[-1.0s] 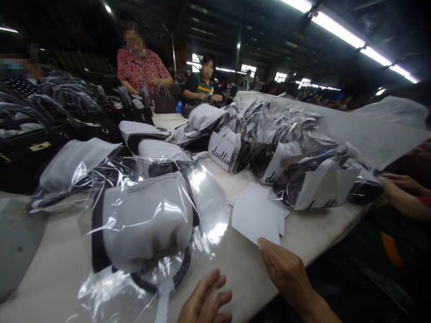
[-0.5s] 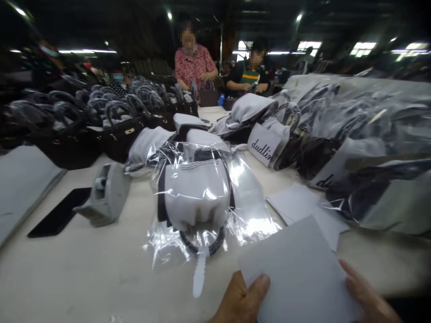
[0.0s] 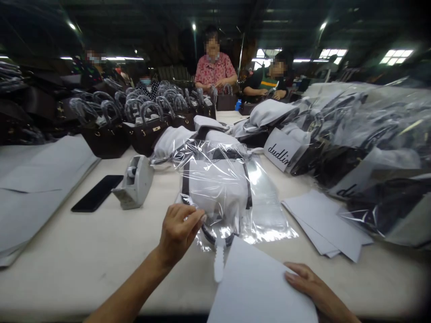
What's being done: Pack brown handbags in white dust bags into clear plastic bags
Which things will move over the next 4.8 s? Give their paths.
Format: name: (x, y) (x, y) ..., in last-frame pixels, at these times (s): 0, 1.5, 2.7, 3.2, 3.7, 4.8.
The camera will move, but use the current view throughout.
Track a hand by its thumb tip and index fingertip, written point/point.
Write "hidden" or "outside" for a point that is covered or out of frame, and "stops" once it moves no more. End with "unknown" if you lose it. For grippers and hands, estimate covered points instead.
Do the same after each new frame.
brown handbag in white wrap: (217, 187) (217, 187) (217, 187) (217, 187) (217, 187) (220, 164)
clear plastic bag: (214, 197) hidden (202, 199) (202, 199) (211, 200) (215, 178)
white cardboard sheet: (263, 289) hidden (215, 175) (215, 175) (215, 175) (219, 150)
white cardboard sheet with gray back: (327, 222) (327, 222) (329, 217) (338, 227) (310, 284) hidden
right hand: (284, 268)/(278, 268) (282, 202)/(277, 201) (295, 219)/(301, 213) (381, 264)/(361, 247) (345, 284)/(336, 282) (241, 179)/(239, 180)

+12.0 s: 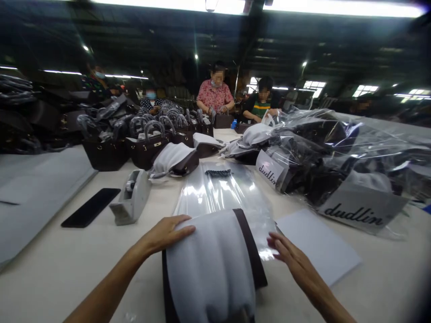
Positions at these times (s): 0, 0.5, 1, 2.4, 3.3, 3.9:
brown handbag in white wrap: (211, 265) (225, 224) stops
clear plastic bag: (224, 195) (224, 195) (220, 189) (218, 187) (222, 182) (224, 186)
left hand: (193, 228)/(195, 219) (219, 216)/(221, 202) (217, 203)/(217, 197) (227, 162)/(226, 167) (226, 180)/(223, 183) (222, 165)/(221, 172)
right hand: (274, 247)/(263, 245) (241, 213)/(240, 200) (225, 197)/(227, 203) (231, 193)/(231, 197) (235, 180)/(230, 173) (239, 201)/(238, 204)

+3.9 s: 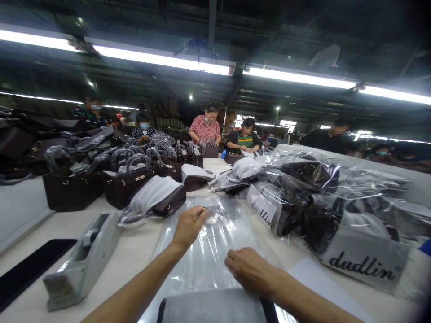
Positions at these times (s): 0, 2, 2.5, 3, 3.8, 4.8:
brown handbag in white wrap: (212, 308) (212, 308) (212, 308) (212, 308) (212, 308) outside
clear plastic bag: (212, 247) (197, 232) (208, 240) (207, 234) (206, 248) (209, 247)
left hand: (210, 213)/(209, 221) (212, 248)/(216, 251) (204, 205)/(199, 201) (210, 220)/(207, 210) (172, 246)/(166, 229) (167, 301)/(164, 298)

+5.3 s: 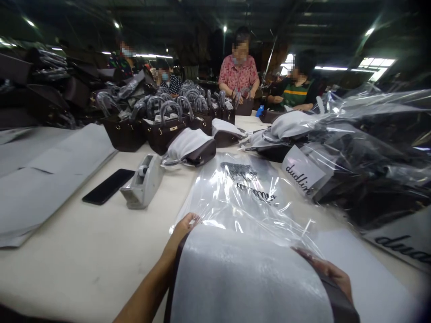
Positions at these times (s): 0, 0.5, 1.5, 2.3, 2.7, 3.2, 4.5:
brown handbag in white wrap: (253, 281) (249, 300) (240, 266) stops
clear plastic bag: (242, 205) (238, 205) (237, 195) (245, 198) (245, 197) (242, 192) (237, 190)
left hand: (207, 224)/(201, 226) (193, 235)/(189, 228) (194, 216)/(195, 220) (188, 223)/(183, 204) (207, 204)/(222, 184) (218, 205)/(227, 184) (217, 185)/(216, 186)

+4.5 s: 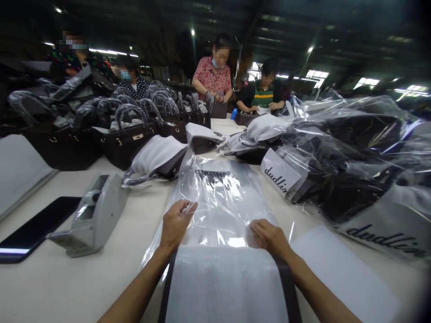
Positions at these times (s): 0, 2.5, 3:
brown handbag in white wrap: (228, 287) hidden (223, 297)
clear plastic bag: (219, 206) hidden (243, 223)

